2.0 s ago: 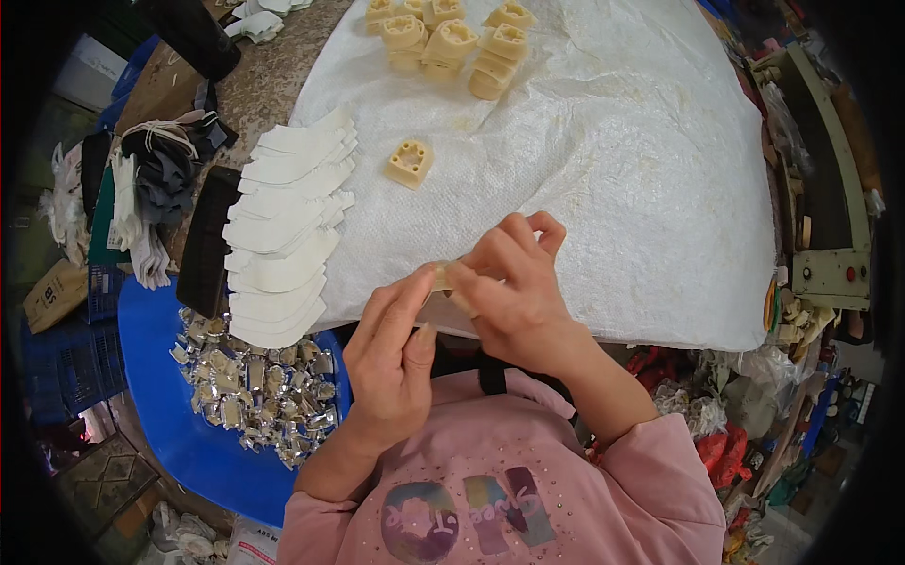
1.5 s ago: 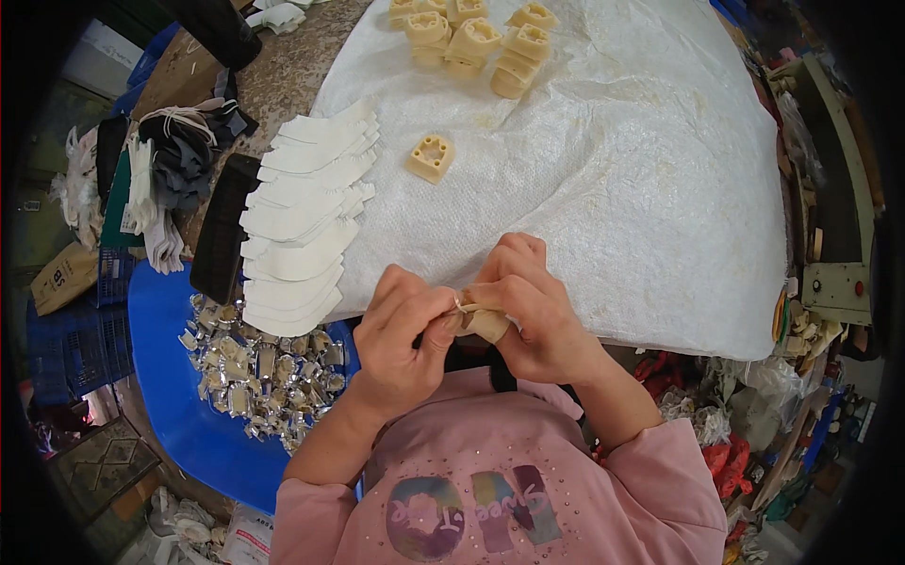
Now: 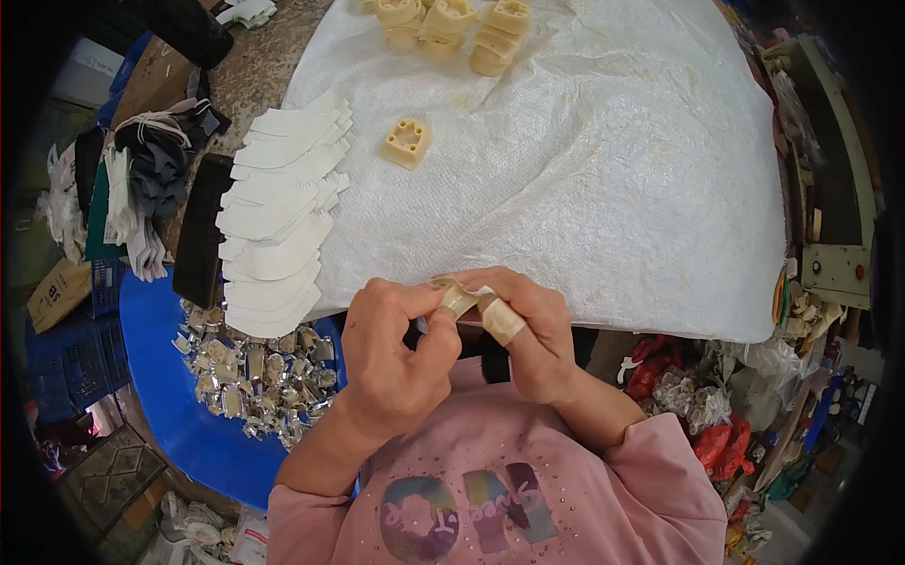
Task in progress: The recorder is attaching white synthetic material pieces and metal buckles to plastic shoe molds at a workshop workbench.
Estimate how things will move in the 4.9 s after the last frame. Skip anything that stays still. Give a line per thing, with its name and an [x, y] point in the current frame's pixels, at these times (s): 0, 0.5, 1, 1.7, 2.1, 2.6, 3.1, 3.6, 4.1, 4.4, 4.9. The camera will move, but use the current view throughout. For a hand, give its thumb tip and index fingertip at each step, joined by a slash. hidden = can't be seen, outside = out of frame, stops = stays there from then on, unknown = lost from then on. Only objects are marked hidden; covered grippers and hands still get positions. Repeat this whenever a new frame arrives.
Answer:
beige plastic heel mold: [455, 299] [458, 324] [443, 286] [456, 291] [476, 279] [460, 313] [453, 305] [441, 293] [448, 278] [450, 302] [460, 306]
white and silver wrap strip: [472, 292] [478, 310] [449, 289] [468, 297] [449, 297] [438, 278] [441, 288] [437, 269] [459, 260] [436, 325] [467, 331]
left hand: [442, 321]/[446, 313] [447, 325]/[442, 339] [431, 293]/[422, 277] [467, 303]/[452, 294] [436, 350]/[431, 271] [445, 302]/[454, 244] [418, 303]/[415, 229] [404, 275]/[408, 206] [485, 311]/[439, 230] [449, 312]/[442, 261] [476, 313]/[446, 279]
right hand: [490, 299]/[456, 282] [469, 331]/[448, 277] [497, 274]/[467, 228] [481, 312]/[480, 287] [478, 310]/[471, 244] [479, 274]/[451, 260] [449, 311]/[410, 284] [462, 292]/[432, 249] [468, 285]/[468, 253] [471, 266]/[460, 276] [486, 282]/[458, 274]

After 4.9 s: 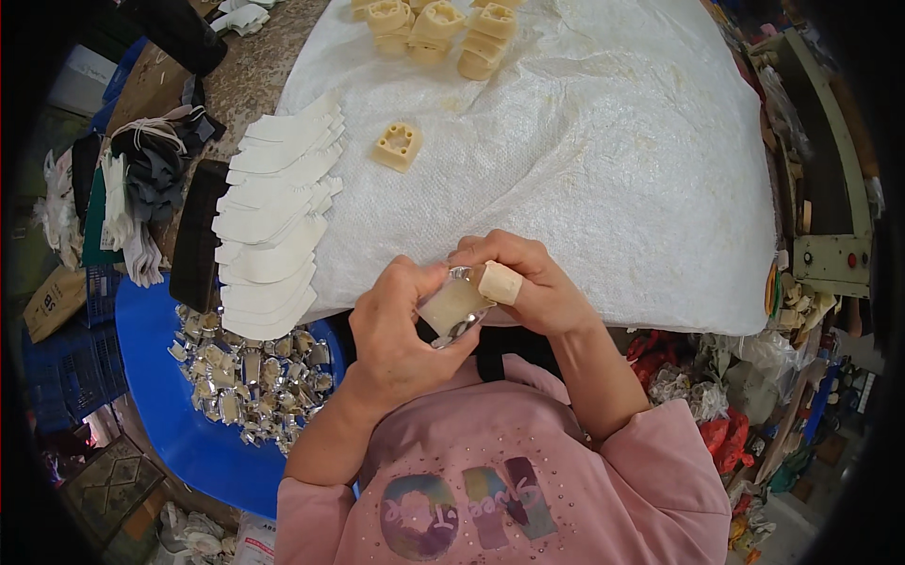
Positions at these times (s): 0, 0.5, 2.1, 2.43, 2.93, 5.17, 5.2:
white and silver wrap strip: [460, 328] [449, 258] hidden hidden hidden hidden hidden
beige plastic heel mold: [396, 145] [396, 145] [396, 145] [396, 145] [392, 146] [416, 275] [417, 275]
white and silver wrap strip: hidden hidden hidden [318, 251] [350, 248] [389, 282] [391, 282]
left hand: [468, 311]/[438, 277] [472, 287]/[422, 266] [330, 310]/[304, 279] [302, 255]/[344, 221] [329, 256]/[354, 222] [370, 288]/[389, 269] [375, 288]/[391, 271]
right hand: [477, 279]/[449, 272] [477, 253]/[443, 254] [377, 207]/[335, 189] [437, 190]/[401, 146] [416, 164]/[403, 127] [455, 295]/[441, 282] [456, 297]/[441, 283]

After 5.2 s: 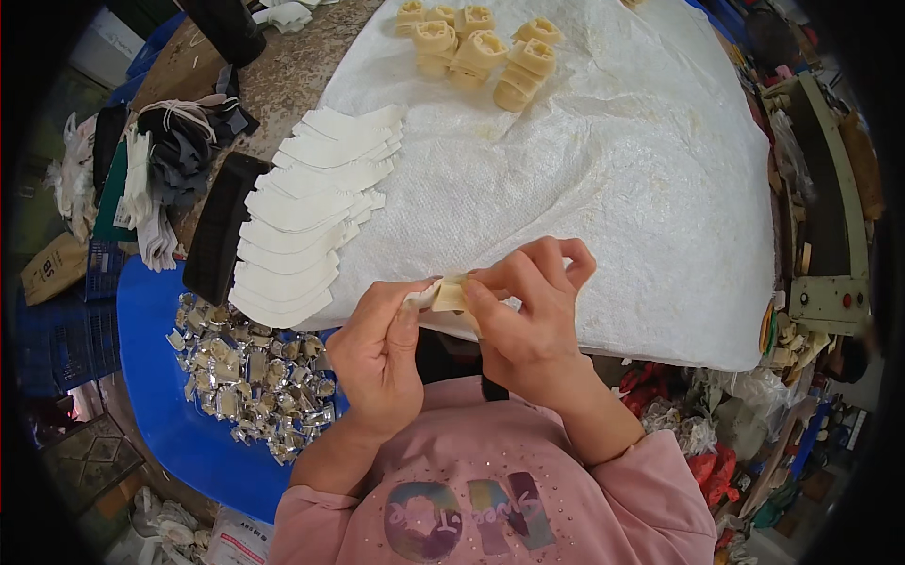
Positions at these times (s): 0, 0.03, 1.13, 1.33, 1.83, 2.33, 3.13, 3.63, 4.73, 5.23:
beige plastic heel mold: [451, 292] [451, 293] [464, 327] [449, 293] [484, 328] [481, 304] [478, 312] [484, 315] [479, 321] [487, 331]
white and silver wrap strip: [421, 297] [422, 297] [452, 321] [442, 296] [498, 302] [485, 304] [475, 316] [473, 304] [459, 292] [459, 298]
left hand: [404, 300]/[421, 284] [408, 301]/[422, 286] [471, 322]/[459, 322] [435, 314]/[442, 310] [465, 339]/[466, 339] [460, 326]/[464, 318] [462, 316]/[455, 305] [478, 316]/[470, 299] [460, 318]/[467, 256] [473, 349]/[470, 267]
right hand: [481, 315]/[473, 301] [480, 317]/[472, 302] [476, 337]/[466, 328] [461, 326]/[466, 301] [529, 302]/[505, 292] [503, 310]/[479, 295] [498, 289]/[484, 258] [489, 309]/[491, 293] [469, 334]/[478, 284] [463, 324]/[448, 314]

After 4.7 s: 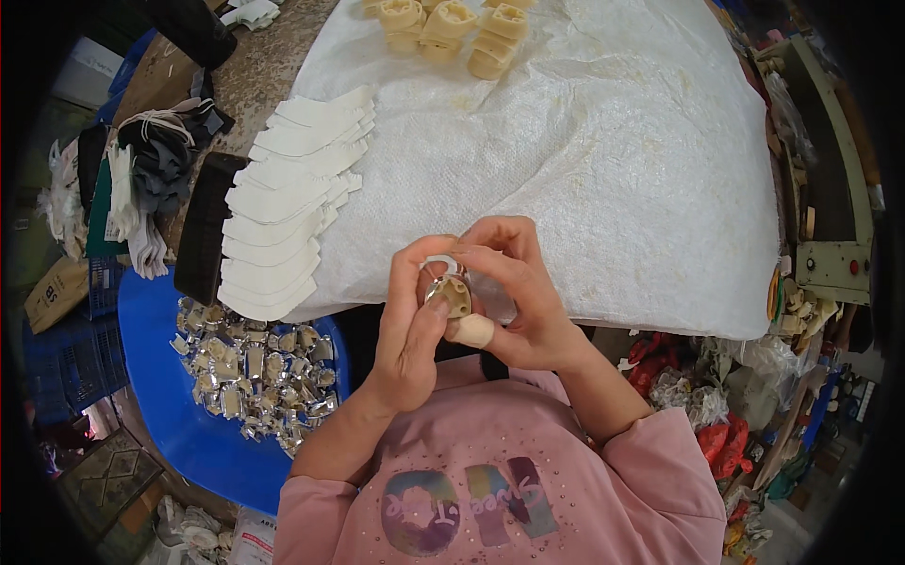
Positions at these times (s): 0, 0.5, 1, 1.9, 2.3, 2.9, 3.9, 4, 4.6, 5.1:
beige plastic heel mold: [451, 297] [452, 307] [446, 294] [436, 284] [447, 277] [464, 293] [417, 277] [377, 281] hidden hidden
white and silver wrap strip: [437, 268] [436, 275] [435, 281] [418, 292] [449, 301] [468, 317] [420, 248] [391, 260] hidden hidden
left hand: [439, 296]/[444, 230] [449, 327]/[446, 242] [430, 292]/[423, 231] [374, 293]/[415, 207] [465, 300]/[434, 242] [464, 307]/[444, 254] [443, 280]/[394, 254] [406, 287]/[351, 259] [217, 351]/[188, 340] [344, 252]/[335, 218]
right hand: [451, 312]/[454, 259] [442, 302]/[428, 292] [457, 302]/[428, 260] [468, 272]/[455, 234] [474, 271]/[470, 257] [471, 250]/[461, 254] [441, 263]/[420, 235] [428, 256]/[405, 219] [344, 180]/[334, 164] [353, 183]/[333, 170]

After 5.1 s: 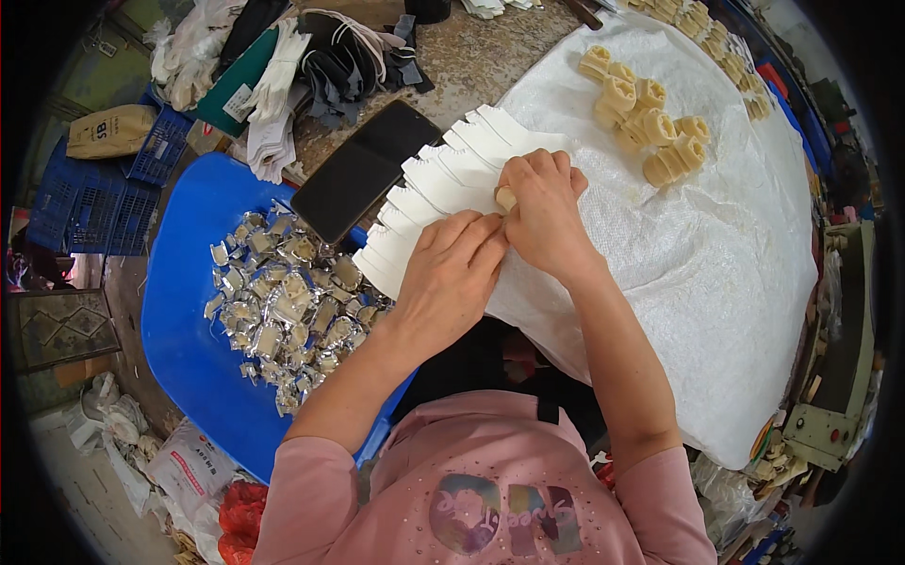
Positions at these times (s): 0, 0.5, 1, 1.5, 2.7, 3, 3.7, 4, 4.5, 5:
white and silver wrap strip: [452, 181] [444, 172] [439, 140] [428, 157] [513, 241] [518, 252] [504, 270] [487, 277] [497, 279] [492, 269]
white and silver wrap strip: hidden hidden [430, 150] [415, 158] [426, 175] stops
stack of beige plastic heel molds: [673, 161] [673, 161] [673, 161] [673, 161] [673, 161] [665, 160] [589, 208] stops
beige plastic heel mold: hidden hidden hidden hidden hidden hidden [677, 145] [677, 145] [690, 152] [631, 238]
beige plastic heel mold: hidden hidden hidden hidden hidden hidden [683, 137] [683, 137] [706, 152] [619, 230]
beige plastic heel mold: [692, 129] [692, 129] [692, 129] [692, 129] [692, 129] [692, 129] [692, 129] [692, 129] [724, 153] [630, 211]
left hand: [493, 266]/[506, 234] [483, 267]/[492, 237] [459, 238]/[474, 209] [467, 246]/[483, 212] [519, 247]/[547, 236] [523, 257]/[546, 252] [503, 268]/[536, 234] [511, 263]/[539, 226] [513, 280]/[537, 245] [509, 275]/[523, 236]
right hand: [518, 210]/[508, 189] [503, 213]/[489, 192] [488, 157]/[488, 147] [479, 163]/[477, 157] [655, 190]/[698, 151] [664, 185]/[689, 140] [585, 262]/[608, 190] [666, 170]/[692, 118] [683, 169]/[731, 142] [627, 264]/[630, 207]

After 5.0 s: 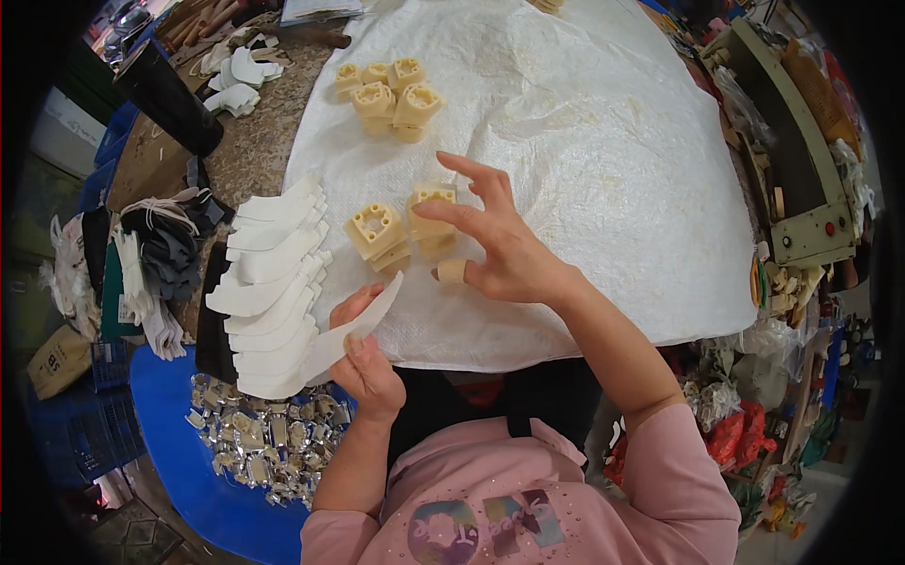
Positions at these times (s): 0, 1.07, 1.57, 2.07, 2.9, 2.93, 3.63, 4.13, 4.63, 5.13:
white and silver wrap strip: [353, 331] [422, 285] [395, 293] [407, 291] [409, 361] [407, 363] [417, 374] [431, 371] [456, 380] [459, 385]
beige plastic heel mold: [433, 227] [482, 214] [470, 267] stops
beige plastic heel mold: [431, 203] [499, 201] [481, 256] [529, 255] [471, 379] [470, 383] [453, 370] [448, 363] [464, 374] [463, 379]
left hand: [355, 335]/[357, 289] [419, 296]/[423, 269] [396, 305]/[411, 268] [406, 299]/[421, 265] [406, 367]/[434, 331] [408, 369]/[437, 333] [418, 384]/[428, 343] [423, 382]/[424, 365] [446, 387]/[441, 370] [465, 385]/[458, 386]
right hand: [471, 246]/[418, 206] [495, 231]/[494, 177] [490, 285]/[470, 259] [548, 276]/[527, 235] [476, 375]/[486, 365] [476, 375]/[485, 368] [465, 369]/[465, 361] [478, 376]/[464, 367] [478, 379]/[470, 378] [477, 387]/[471, 384]

